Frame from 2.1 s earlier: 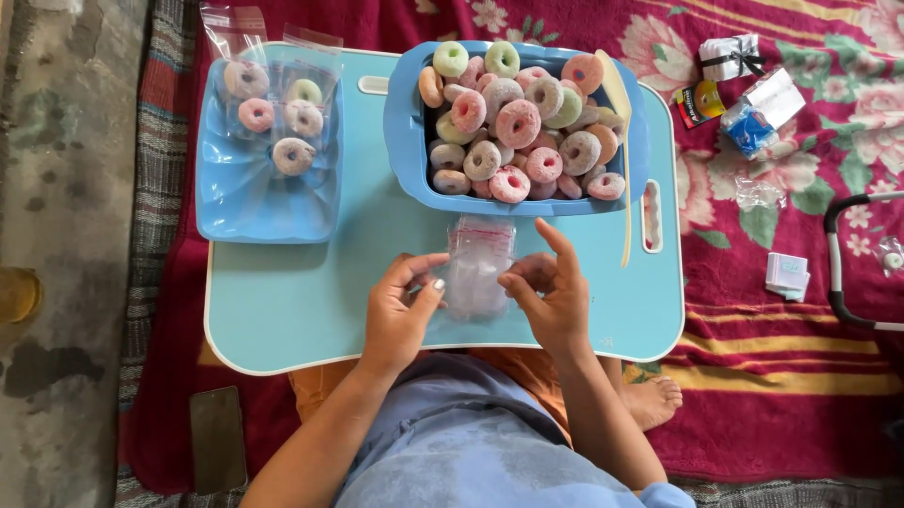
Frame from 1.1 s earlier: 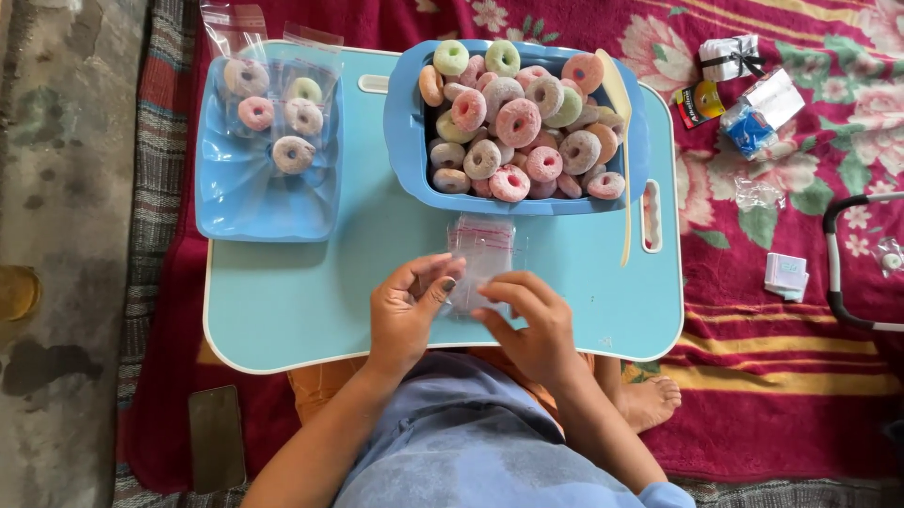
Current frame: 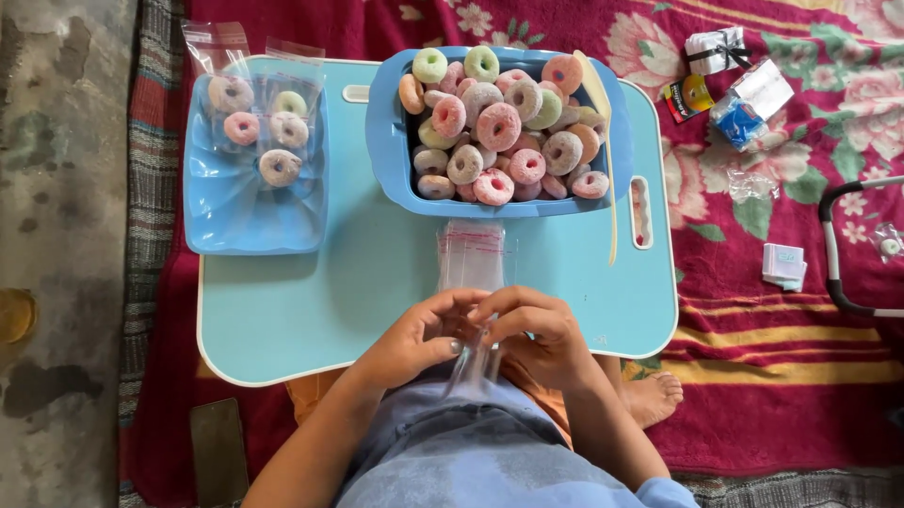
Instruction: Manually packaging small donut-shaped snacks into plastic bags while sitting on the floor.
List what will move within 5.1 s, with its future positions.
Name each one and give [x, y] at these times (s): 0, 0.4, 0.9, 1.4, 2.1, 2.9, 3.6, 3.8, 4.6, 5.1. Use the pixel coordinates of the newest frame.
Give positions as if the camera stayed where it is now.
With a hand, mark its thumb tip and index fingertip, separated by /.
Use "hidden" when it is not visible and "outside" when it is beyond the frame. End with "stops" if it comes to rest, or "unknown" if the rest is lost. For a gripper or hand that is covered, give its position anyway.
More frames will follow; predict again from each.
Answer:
small clear zip bag: [476, 353] [484, 317] [477, 301] [470, 298] [429, 276] [435, 276] [438, 273] [440, 273] [444, 272] [464, 291]
pink donut-shaped snack: [493, 188] [493, 188] [493, 188] [493, 188] [493, 188] [493, 188] [481, 198] [483, 200] [491, 245] [476, 278]
left hand: [463, 351]/[487, 297] [464, 321]/[470, 318] [462, 300]/[454, 279] [474, 308]/[465, 280] [432, 270]/[443, 269] [438, 269]/[448, 271] [448, 272]/[452, 268] [451, 272]/[453, 266] [451, 275]/[455, 269] [472, 294]/[477, 288]
right hand: [486, 324]/[482, 342] [524, 301]/[500, 300] [499, 293]/[510, 244] [472, 300]/[478, 284] [495, 232]/[499, 220] [494, 211]/[486, 226] [475, 220]/[484, 204] [481, 214]/[487, 210] [506, 257]/[505, 249] [476, 271]/[485, 271]

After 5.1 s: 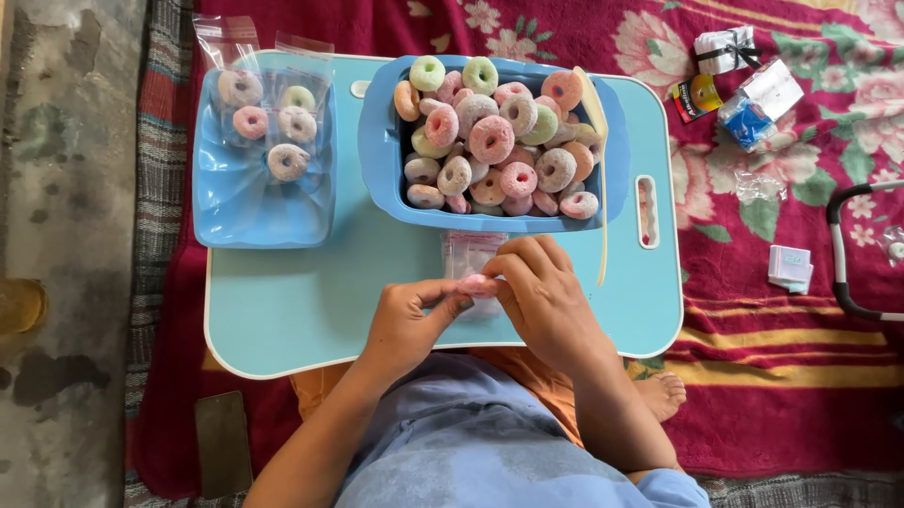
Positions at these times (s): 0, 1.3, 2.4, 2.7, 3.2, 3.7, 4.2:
small clear zip bag: [466, 294] [454, 290] [466, 271] [465, 246] [466, 208] [464, 188] [482, 181]
pink donut-shaped snack: [476, 285] [451, 270] [464, 271] [465, 252] [463, 224] [460, 208] [470, 204]
left hand: [474, 297]/[478, 290] [467, 287]/[467, 273] [491, 294]/[484, 255] [492, 277]/[478, 225] [483, 234]/[477, 196] [470, 208]/[458, 171] [457, 191]/[456, 166]
right hand: [478, 275]/[487, 274] [463, 281]/[457, 276] [471, 264]/[469, 269] [476, 234]/[472, 241] [477, 209]/[475, 217] [495, 196]/[527, 141] [505, 188]/[518, 158]

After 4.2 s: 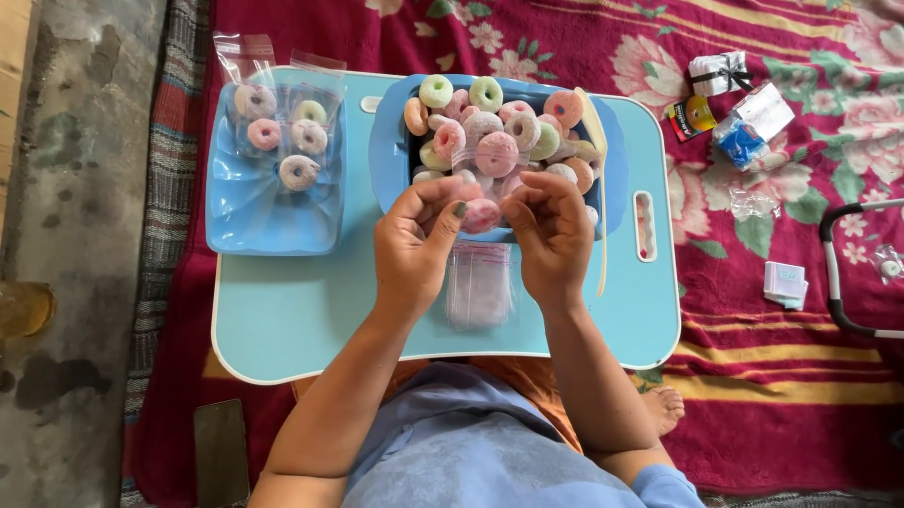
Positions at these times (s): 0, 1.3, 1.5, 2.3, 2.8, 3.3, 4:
left hand: [462, 204]/[461, 180] [457, 202]/[458, 201] [458, 202]/[460, 201] [461, 202]/[464, 197] stops
right hand: [508, 202]/[521, 174] [508, 203]/[507, 198] stops

